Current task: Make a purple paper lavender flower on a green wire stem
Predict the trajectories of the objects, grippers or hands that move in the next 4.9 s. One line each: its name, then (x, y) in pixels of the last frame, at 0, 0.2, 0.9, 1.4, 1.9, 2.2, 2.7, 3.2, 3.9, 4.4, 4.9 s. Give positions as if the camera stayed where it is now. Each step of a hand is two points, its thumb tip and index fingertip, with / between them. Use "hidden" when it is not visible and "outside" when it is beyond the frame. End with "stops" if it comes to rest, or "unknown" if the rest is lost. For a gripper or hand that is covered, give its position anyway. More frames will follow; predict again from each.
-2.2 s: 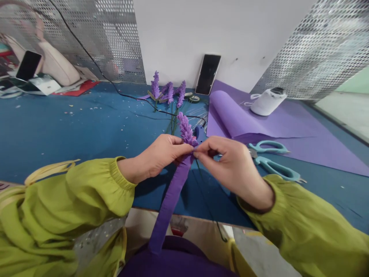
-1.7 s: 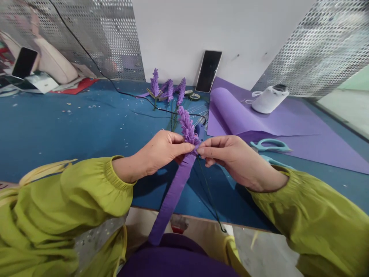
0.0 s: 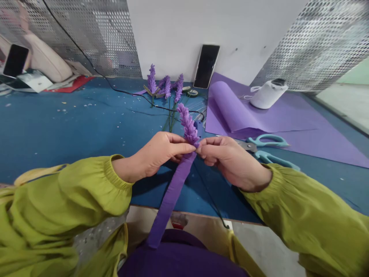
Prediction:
purple paper lavender flower with trailing strip on green wire: (192, 136) (190, 136) (189, 133) (177, 125) (173, 117) (168, 115) stops
blue hot glue gun: (199, 129) (199, 129) (199, 129) (199, 129) (191, 149) (200, 142) (207, 136) (204, 137) (198, 146) stops
left hand: (198, 150)/(195, 152) (195, 148)/(193, 152) (200, 146)/(189, 153) (186, 132)/(182, 138) (184, 127)/(180, 131) (182, 122)/(177, 127) stops
right hand: (196, 152)/(199, 154) (193, 149)/(195, 152) (193, 151)/(196, 153) (213, 129)/(198, 122) (210, 140)/(192, 137) (211, 141)/(203, 136) (209, 153)/(210, 142) (205, 154)/(214, 145) (201, 160)/(218, 152) stops

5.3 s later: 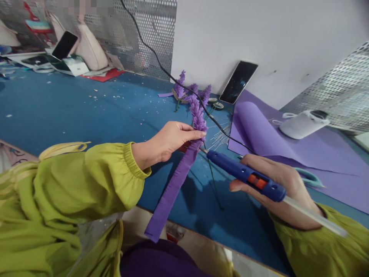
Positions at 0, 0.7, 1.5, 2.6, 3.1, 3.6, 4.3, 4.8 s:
purple paper lavender flower with trailing strip on green wire: (200, 126) (199, 127) (198, 126) (244, 139) (235, 144) (239, 143) (231, 149) (227, 150)
blue hot glue gun: (244, 174) (236, 183) (228, 157) hidden hidden hidden hidden (239, 143)
left hand: (210, 135)/(204, 139) (208, 135)/(203, 139) (209, 134)/(202, 138) (258, 152)/(246, 155) (248, 158)/(240, 162) (251, 154)/(243, 164) (242, 164)/(234, 165) (232, 161)/(228, 165)
right hand: (228, 182)/(247, 182) (224, 191)/(242, 188) (236, 167)/(230, 155) (249, 155)/(244, 161) (243, 159)/(241, 163) (242, 157)/(244, 163) (238, 162)/(240, 165) (241, 165)/(235, 170)

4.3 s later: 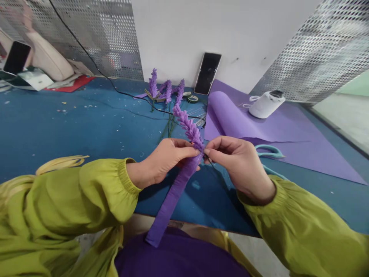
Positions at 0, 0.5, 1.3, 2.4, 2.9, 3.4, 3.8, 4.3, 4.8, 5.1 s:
left hand: (205, 152)/(201, 155) (199, 151)/(197, 155) (200, 153)/(199, 158) (199, 152)/(189, 161) (200, 152)/(193, 163) (199, 152)/(181, 163) (199, 151)/(182, 161) (200, 151)/(186, 162) (201, 156)/(194, 162) (205, 153)/(195, 164)
right hand: (204, 151)/(206, 153) (207, 153)/(202, 159) (201, 155)/(202, 157) (204, 155)/(205, 162) (201, 154)/(202, 158) (202, 158)/(204, 159) (201, 157)/(203, 159) (201, 156)/(203, 158) (204, 155)/(206, 158) (208, 157)/(209, 162)

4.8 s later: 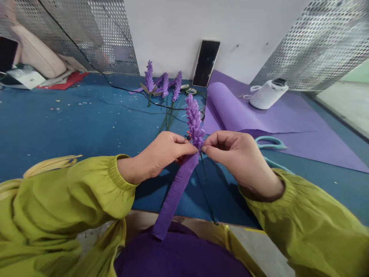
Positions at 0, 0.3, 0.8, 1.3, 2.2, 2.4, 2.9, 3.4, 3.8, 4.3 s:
purple paper lavender flower with trailing strip on green wire: (197, 136) (195, 134) (193, 134) (194, 134) (193, 133) (194, 134) (193, 132) (202, 149) (202, 146) (200, 143)
left hand: (200, 150)/(193, 157) (204, 146)/(194, 158) (197, 147)/(184, 154) (199, 145)/(186, 158) (197, 143)/(184, 156) (196, 144)/(182, 156) (207, 143)/(201, 149) (211, 163)/(204, 166) (210, 152)/(206, 163) (207, 150)/(205, 157)
right hand: (203, 148)/(205, 152) (208, 150)/(208, 156) (207, 151)/(204, 158) (198, 147)/(203, 150) (201, 146)/(205, 150) (199, 149)/(202, 152) (203, 151)/(204, 152) (201, 145)/(201, 144) (205, 139)/(203, 141) (216, 126)/(213, 128)

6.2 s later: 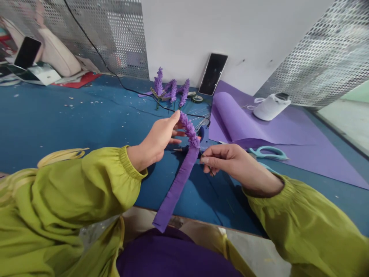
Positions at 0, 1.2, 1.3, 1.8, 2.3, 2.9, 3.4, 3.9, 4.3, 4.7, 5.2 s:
purple paper lavender flower with trailing strip on green wire: (193, 138) (197, 140) (196, 140) (194, 141) (201, 125) (189, 125) (190, 122) (182, 119) (182, 117) (179, 115) (179, 115)
blue hot glue gun: (201, 145) (201, 145) (201, 145) (201, 145) (201, 145) (201, 145) (203, 153) (219, 129) (225, 144) (224, 141) (223, 140)
left hand: (186, 110)/(187, 125) (196, 114)/(191, 133) (194, 118)/(191, 126) (194, 135)/(192, 139) (198, 121)/(189, 139) (198, 133)/(192, 141) (201, 128)/(194, 135) (195, 123)/(190, 130) (193, 124)/(188, 129) (191, 122)/(186, 127) (190, 121)/(186, 127)
right hand: (198, 160)/(201, 167) (237, 126)/(237, 128) (230, 131)/(226, 120) (211, 149)/(212, 156) (208, 151)/(209, 153) (218, 139)/(206, 132) (215, 146)/(198, 142) (216, 138)/(216, 130) (216, 155)/(221, 146) (215, 153)/(224, 147) (216, 152)/(224, 145)

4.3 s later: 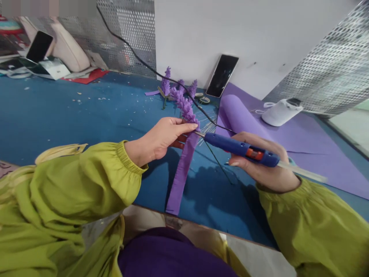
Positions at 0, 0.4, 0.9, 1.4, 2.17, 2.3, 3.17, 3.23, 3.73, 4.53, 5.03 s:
purple paper lavender flower with trailing strip on green wire: (191, 119) (189, 116) (188, 116) (189, 116) (187, 113) (187, 114) (188, 115) (187, 115) (186, 116) (193, 119) (202, 128)
blue hot glue gun: (241, 149) (240, 147) (239, 146) (238, 147) (233, 153) (231, 154) (245, 147) (249, 145) (242, 135) (214, 149) (215, 154)
left hand: (203, 126)/(196, 131) (200, 124)/(194, 129) (199, 123)/(194, 128) (198, 123)/(195, 129) (197, 120)/(194, 125) (196, 120)/(194, 125) (199, 123)/(194, 128) (198, 122)/(194, 128) (197, 123)/(192, 128) (205, 127)/(199, 134) (215, 138)/(207, 141)
right hand: (225, 160)/(230, 151) (224, 158)/(234, 151) (225, 156)/(234, 150) (223, 159)/(237, 154) (220, 166)/(239, 160) (220, 167)/(237, 161) (225, 155)/(237, 151) (227, 152)/(238, 148) (227, 145)/(235, 139) (221, 155)/(213, 146) (227, 147)/(215, 141)

